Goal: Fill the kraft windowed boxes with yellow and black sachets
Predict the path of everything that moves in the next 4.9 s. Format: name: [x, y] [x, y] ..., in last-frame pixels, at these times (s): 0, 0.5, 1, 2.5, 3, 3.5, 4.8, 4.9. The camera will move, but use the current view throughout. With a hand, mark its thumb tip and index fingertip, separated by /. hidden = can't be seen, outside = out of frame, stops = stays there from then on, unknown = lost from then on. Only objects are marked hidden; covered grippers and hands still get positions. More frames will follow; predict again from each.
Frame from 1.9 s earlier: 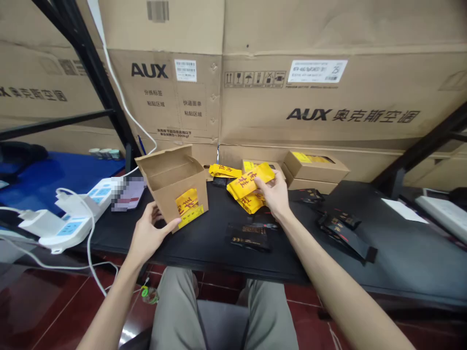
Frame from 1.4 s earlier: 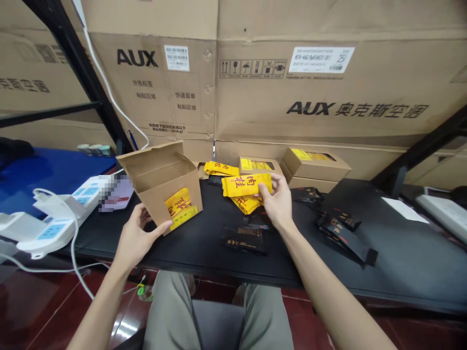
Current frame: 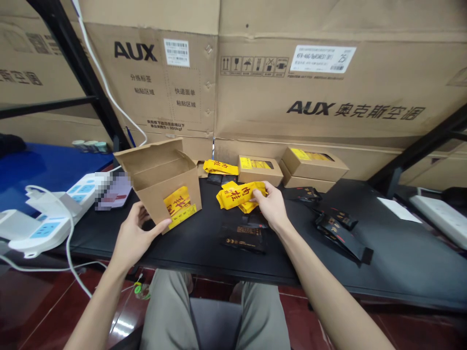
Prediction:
yellow sachets with red lettering: [242, 193] [239, 196] [186, 157] hidden hidden hidden hidden hidden
yellow sachets with red lettering: [247, 206] [247, 206] [247, 206] [247, 206] [247, 206] [232, 193] [251, 184] [252, 184]
right hand: [253, 190]/[251, 188] [250, 189]/[249, 188] [212, 148]/[205, 148] [158, 183]/[163, 190] [178, 152]/[187, 159] [225, 199]/[236, 187] [251, 178]/[252, 183] [252, 176]/[252, 180]

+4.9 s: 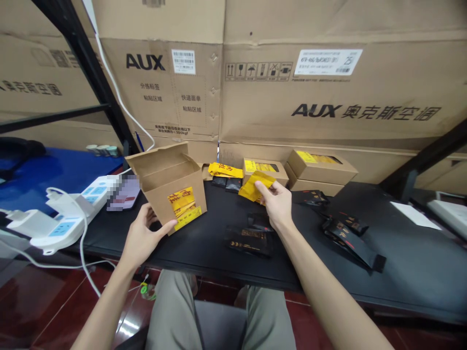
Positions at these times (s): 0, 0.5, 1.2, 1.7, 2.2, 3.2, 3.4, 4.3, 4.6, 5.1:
yellow sachets with red lettering: [256, 188] [250, 186] [248, 188] [248, 185] [180, 152] hidden hidden hidden hidden hidden
yellow sachets with red lettering: [252, 206] [252, 206] [252, 206] [252, 206] [252, 206] [252, 206] [255, 203] [260, 198] [254, 193] [257, 192]
right hand: [256, 180]/[257, 184] [254, 179]/[254, 185] [253, 182]/[252, 187] [251, 181]/[253, 185] [184, 146]/[191, 144] [143, 185]/[166, 191] [138, 183]/[163, 193] [249, 191]/[253, 190] [253, 200]/[256, 187] [254, 186]/[258, 185]

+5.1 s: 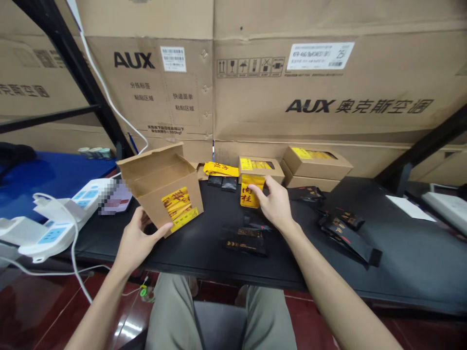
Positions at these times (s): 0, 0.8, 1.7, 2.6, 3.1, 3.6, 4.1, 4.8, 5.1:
yellow sachets with red lettering: [252, 191] [248, 191] [245, 190] [242, 192] [213, 172] [151, 175] [156, 183] [160, 191] [157, 191]
right hand: [249, 184]/[253, 184] [252, 184]/[256, 181] [254, 184]/[256, 180] [253, 183]/[256, 181] [238, 161]/[239, 154] [162, 159]/[167, 159] [170, 160]/[167, 157] [167, 187]/[175, 189] [160, 177]/[168, 185]

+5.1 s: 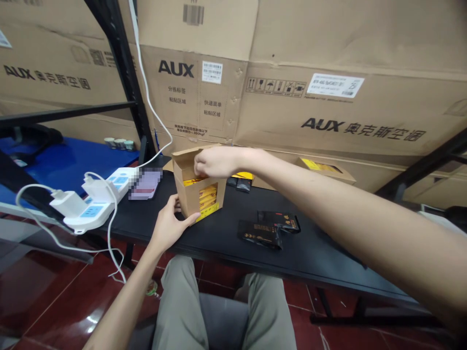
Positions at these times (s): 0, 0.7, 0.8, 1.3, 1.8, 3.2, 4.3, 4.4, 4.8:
yellow sachets with red lettering: [243, 175] [243, 175] [243, 175] [242, 170] [256, 191] [252, 195] [252, 193] [259, 185] [230, 158]
right hand: [202, 170]/[203, 177] [245, 182]/[246, 172] [245, 183]/[247, 173] [251, 167]/[251, 168] [267, 182]/[266, 187] [262, 193]/[263, 198] [265, 189]/[264, 192] [273, 183]/[272, 184] [247, 152]/[239, 155]

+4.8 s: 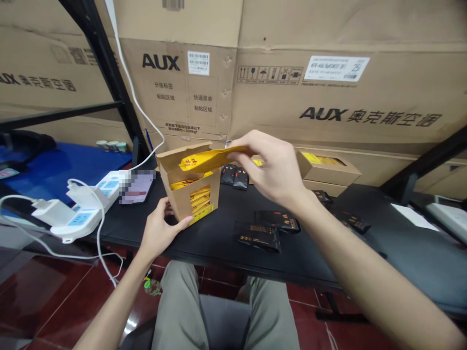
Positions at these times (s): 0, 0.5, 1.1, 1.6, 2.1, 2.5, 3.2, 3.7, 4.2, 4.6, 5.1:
kraft windowed box with yellow sachets inside: [193, 189] [193, 189] [193, 189] [191, 188] [192, 191] [190, 190] [189, 198] [189, 200] [190, 198] [204, 187] [280, 163]
yellow sachets with red lettering: [213, 157] [172, 170] [174, 184] [188, 178] [188, 178] [188, 178] hidden hidden hidden hidden hidden
left hand: [192, 215]/[177, 201] [192, 216]/[177, 202] [192, 216]/[177, 202] [181, 202]/[152, 170] [175, 182]/[171, 172] [167, 166]/[172, 161] [162, 184]/[168, 175] [162, 183]/[168, 176] [171, 199]/[167, 178] [177, 211]/[176, 203] [181, 215]/[184, 211]
right hand: [232, 151]/[224, 153] [177, 167]/[173, 165] [167, 175]/[178, 186] [213, 160]/[211, 157] [213, 163]/[216, 160] [207, 174]/[207, 177] [205, 176]/[201, 173] [206, 178]/[196, 172] [204, 198]/[199, 170] [214, 187]/[223, 187] [288, 170]/[284, 174]

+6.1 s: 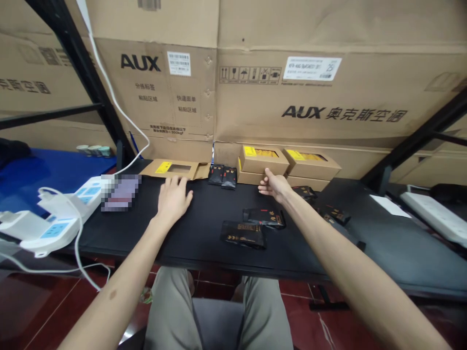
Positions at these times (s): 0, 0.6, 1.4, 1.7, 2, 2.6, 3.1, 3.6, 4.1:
empty kraft windowed box with yellow label: [176, 170] [185, 169] [232, 171] [231, 171] [232, 167] [239, 184] [235, 175] [236, 167] [232, 172]
left hand: [190, 191]/[190, 181] [203, 176]/[208, 170] [207, 171]/[198, 155] [208, 171]/[204, 163] [208, 173]/[201, 163] [210, 172]/[208, 165] [205, 167]/[207, 173] [212, 173]/[217, 171] [208, 185]/[215, 161]
right hand: [266, 169]/[265, 179] [239, 191]/[240, 199] [249, 183]/[248, 185] [253, 181]/[252, 180] [250, 187]/[252, 184] [252, 186]/[249, 182] [247, 188]/[248, 179] [248, 184]/[261, 162] [243, 198]/[251, 164]

